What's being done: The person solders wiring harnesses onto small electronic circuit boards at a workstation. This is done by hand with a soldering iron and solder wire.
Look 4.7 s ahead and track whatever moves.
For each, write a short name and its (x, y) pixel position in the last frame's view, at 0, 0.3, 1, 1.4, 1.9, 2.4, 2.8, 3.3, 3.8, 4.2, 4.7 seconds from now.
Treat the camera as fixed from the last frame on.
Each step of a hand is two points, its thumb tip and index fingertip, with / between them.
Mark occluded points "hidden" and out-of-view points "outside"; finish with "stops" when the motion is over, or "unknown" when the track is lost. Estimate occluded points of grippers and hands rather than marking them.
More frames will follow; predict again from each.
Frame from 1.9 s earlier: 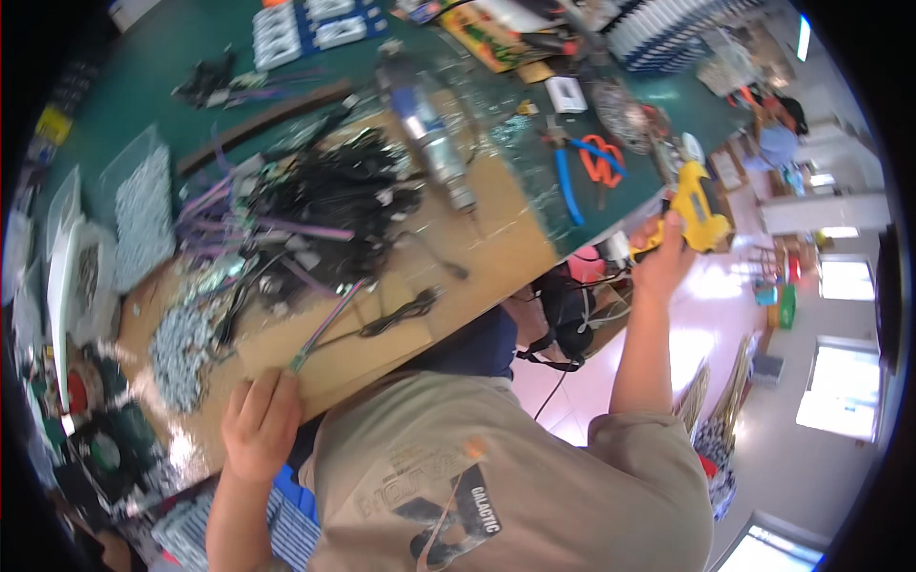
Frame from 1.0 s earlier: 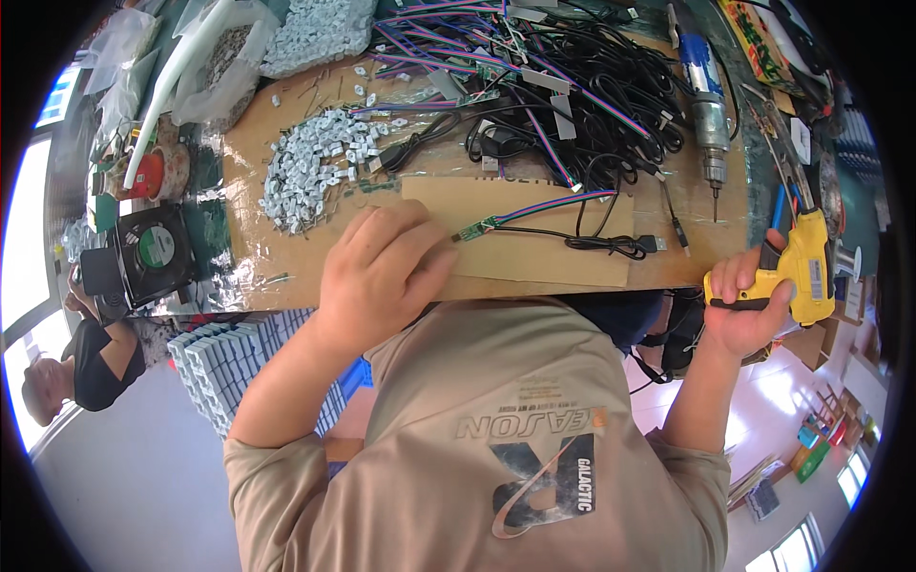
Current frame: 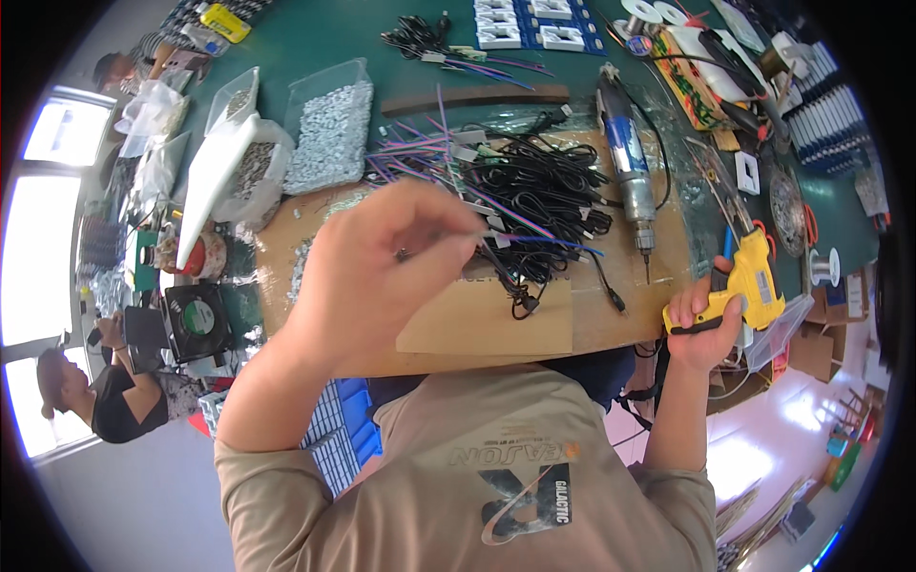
yellow soldering gun: (749, 275) (745, 269) (747, 273) (741, 275) (737, 285) (735, 284) (743, 356) (549, 303) (546, 301) (548, 314) (603, 403)
circuit board with USB cable harness: (491, 236) (456, 165) (479, 52) (433, 225) hidden hidden hidden hidden hidden hidden hidden
circuit board with USB cable harness: hidden hidden hidden hidden (443, 67) outside (499, 292) (454, 324) (450, 319) (454, 319) (464, 320)
left hand: (459, 249)/(461, 229) (437, 139)/(455, 145) (401, 13)/(460, 23) (407, 102)/(410, 95) (419, 64)/(432, 61) outside (485, 308)/(473, 284) (433, 348)/(422, 320) (425, 339)/(427, 325) (426, 357)/(439, 327) (425, 359)/(440, 329)
right hand: (744, 300)/(717, 258) (740, 299)/(713, 258) (735, 300)/(711, 258) (732, 304)/(709, 260) (725, 317)/(704, 269) (721, 311)/(705, 264) (697, 403)/(682, 313) (518, 368)/(509, 269) (521, 365)/(506, 286) (519, 389)/(512, 279) (580, 448)/(578, 419)

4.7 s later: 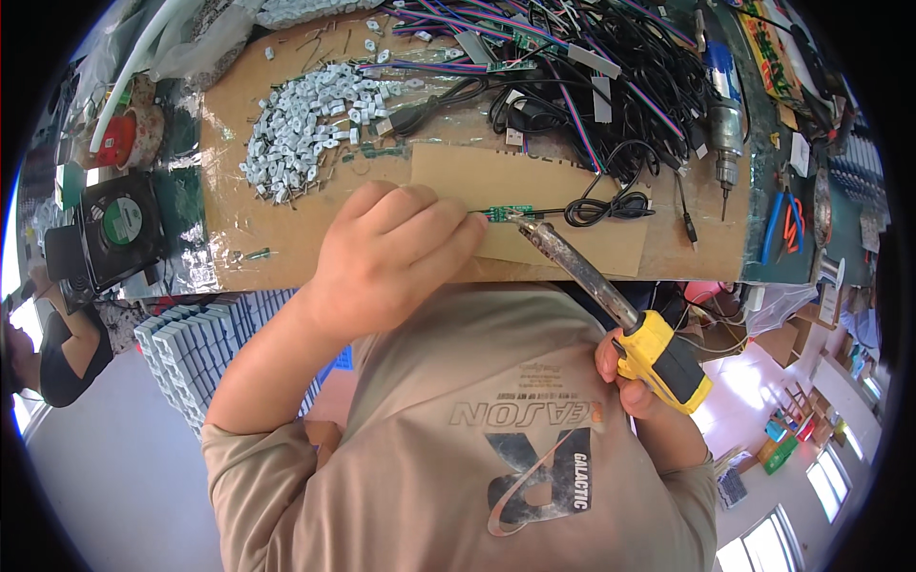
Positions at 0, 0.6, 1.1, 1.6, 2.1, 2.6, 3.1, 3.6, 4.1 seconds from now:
yellow soldering gun: (647, 343) (633, 336) (630, 335) (755, 340) (834, 296) (809, 247) (802, 238) (797, 244) (787, 246)
circuit board with USB cable harness: (510, 213) (511, 213) (509, 216) (505, 216) (490, 215) (504, 214) (508, 214) (622, 207) hidden
left hand: (442, 263)/(475, 222) (444, 265)/(474, 223) (443, 269)/(473, 224) (441, 266)/(472, 221) (429, 259)/(462, 218) (435, 263)/(475, 219) (438, 267)/(477, 221) (530, 223)/(588, 188) outside
right hand: (622, 395)/(610, 356) (593, 378)/(598, 364) (592, 381)/(598, 365) (723, 388)/(722, 306) (819, 292)/(813, 279) (807, 283)/(783, 222) (802, 270)/(774, 209) (792, 273)/(769, 214) (783, 279)/(760, 217)

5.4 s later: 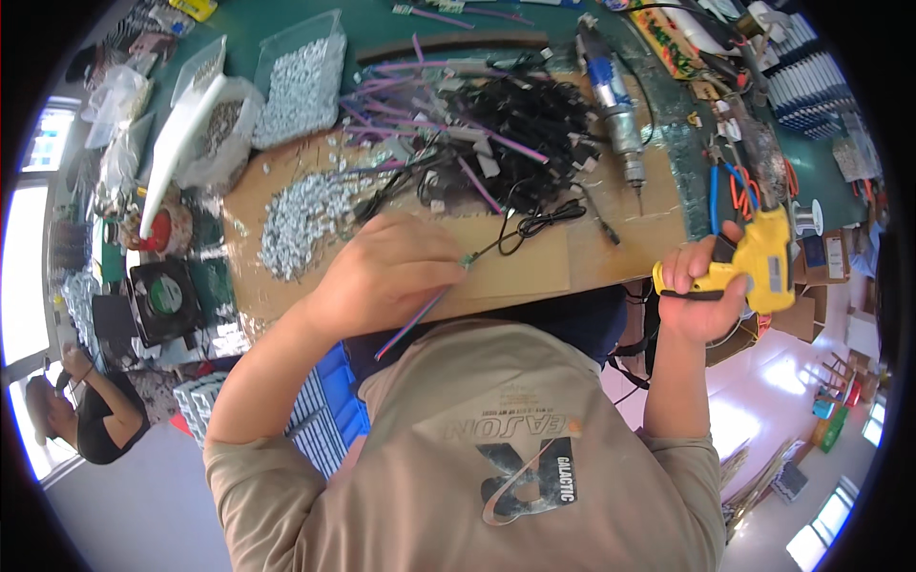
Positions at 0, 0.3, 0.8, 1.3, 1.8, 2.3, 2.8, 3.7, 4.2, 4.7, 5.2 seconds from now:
yellow soldering gun: (760, 252) (594, 244) (531, 223) (524, 225) (525, 229) (548, 268) (519, 237) (516, 243) (591, 327) (585, 313) (510, 241)
circuit board with USB cable harness: (469, 260) (456, 264) (445, 274) (445, 273) (442, 271) (443, 272) (436, 274) (433, 270) (441, 262) (447, 259) (440, 264)
multicolored ribbon wire: (415, 319) hidden hidden hidden hidden hidden (422, 294) hidden hidden hidden hidden
left hand: (437, 278)/(458, 265) (412, 288)/(437, 271) (422, 309)/(426, 288) (419, 320)/(430, 292) (417, 314)/(427, 290) (423, 297)/(422, 286) (421, 305)/(415, 288) (415, 290)/(407, 285) (421, 278)/(410, 275) (422, 280)/(414, 275) (426, 283)/(424, 271)
right hand: (746, 278)/(715, 215) (584, 323)/(540, 233) (518, 292)/(486, 199) (520, 297)/(474, 225) (524, 314)/(479, 236) (544, 354)/(500, 269) (516, 319)/(473, 245) (511, 334)/(478, 263) (571, 380)/(559, 352) (566, 385)/(543, 317) (509, 330)/(488, 252)

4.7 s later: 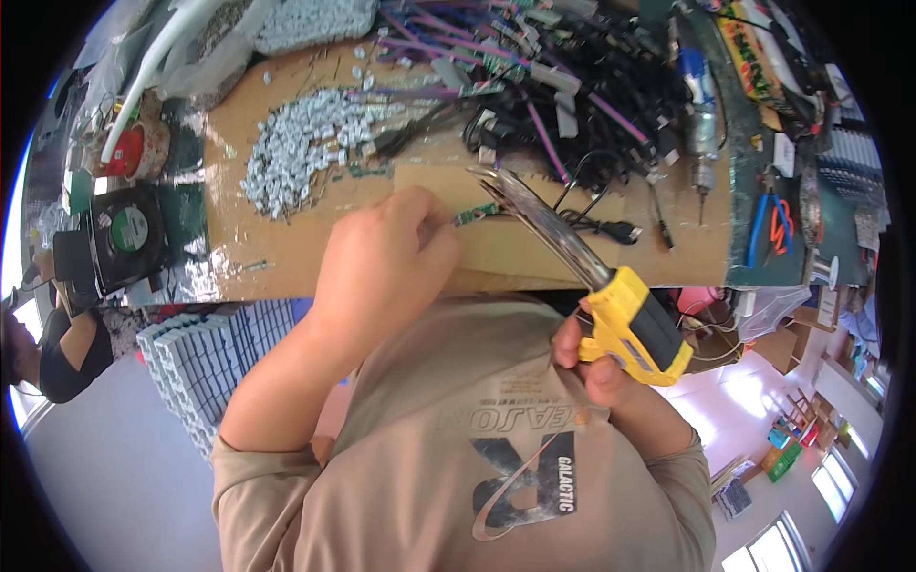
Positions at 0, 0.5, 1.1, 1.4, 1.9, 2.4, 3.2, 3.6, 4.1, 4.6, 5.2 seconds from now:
yellow soldering gun: (623, 307) (570, 211) (597, 258) (600, 341) (601, 332) (601, 327) (602, 323) (602, 325) (625, 335) (822, 320) (748, 342)
multicolored ribbon wire: hidden hidden hidden hidden hidden hidden hidden hidden (441, 195) (388, 205) (409, 210)
left hand: (443, 234)/(433, 225) (448, 238)/(447, 223) (447, 239)/(448, 232) (449, 236)/(444, 230) (452, 234)/(447, 228) (451, 234)/(450, 229) (450, 231)/(452, 220) (448, 231)/(448, 221) (431, 209)/(431, 192) (360, 159)/(344, 109) (382, 241)/(392, 213)
right hand: (592, 386)/(571, 299) (557, 321)/(533, 216) (547, 367)/(543, 239) (576, 382)/(574, 349) (573, 375)/(575, 361) (574, 372)/(575, 356) (575, 366)/(575, 357) (578, 369)/(578, 360) (593, 376)/(591, 361) (810, 304)/(811, 286) (716, 382)/(710, 292)

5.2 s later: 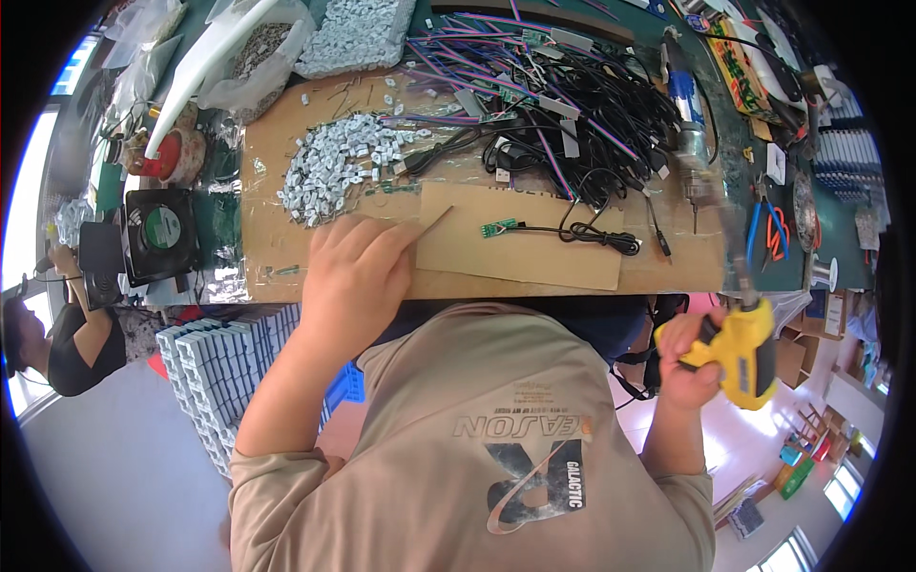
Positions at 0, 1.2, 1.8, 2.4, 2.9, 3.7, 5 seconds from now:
yellow soldering gun: (744, 340) (629, 354) (639, 357) (629, 354) (620, 349) (620, 347) (613, 342)
left hand: (404, 255)/(415, 229) (445, 252)/(468, 231) (448, 260)/(470, 237) (456, 264)/(469, 232) (448, 256)/(468, 234) (454, 270)/(467, 234) (446, 264)/(469, 238)
right hand: (715, 379)/(706, 298) (596, 397)/(596, 372) (610, 394)/(603, 374) (595, 399)/(599, 379) (587, 389)/(590, 377) (588, 392)/(590, 377) (583, 386)/(584, 375)

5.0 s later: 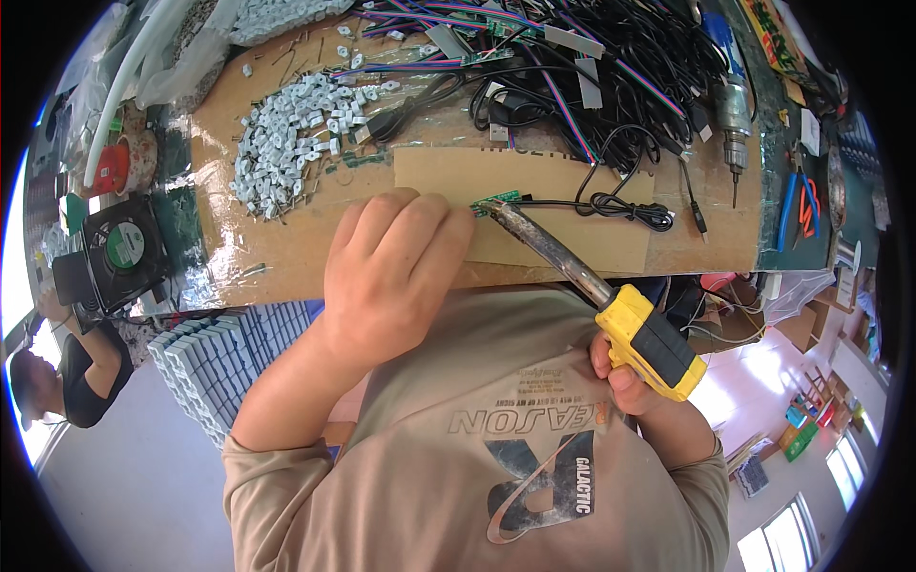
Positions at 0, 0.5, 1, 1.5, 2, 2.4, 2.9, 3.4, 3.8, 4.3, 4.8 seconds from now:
yellow soldering gun: (634, 323) (634, 324) (637, 330) (637, 334) (634, 332) (636, 335) (635, 332) (633, 335) (735, 334) (844, 289) (808, 297)
left hand: (436, 243)/(462, 212) (437, 242)/(462, 211) (439, 242)/(464, 209) (450, 260)/(460, 209) (448, 260)/(458, 209) (442, 252)/(465, 208) (450, 266)/(461, 211) (442, 256)/(465, 208) (432, 249)/(459, 217) (436, 248)/(459, 209) (439, 254)/(460, 215)
right hand: (600, 374)/(601, 358) (599, 374)/(601, 360) (602, 379)/(603, 363) (604, 381)/(606, 367) (598, 379)/(602, 364) (603, 384)/(603, 364) (600, 382)/(603, 363) (602, 384)/(604, 363) (698, 383)/(693, 311) (831, 287)/(827, 269) (782, 342)/(776, 245)

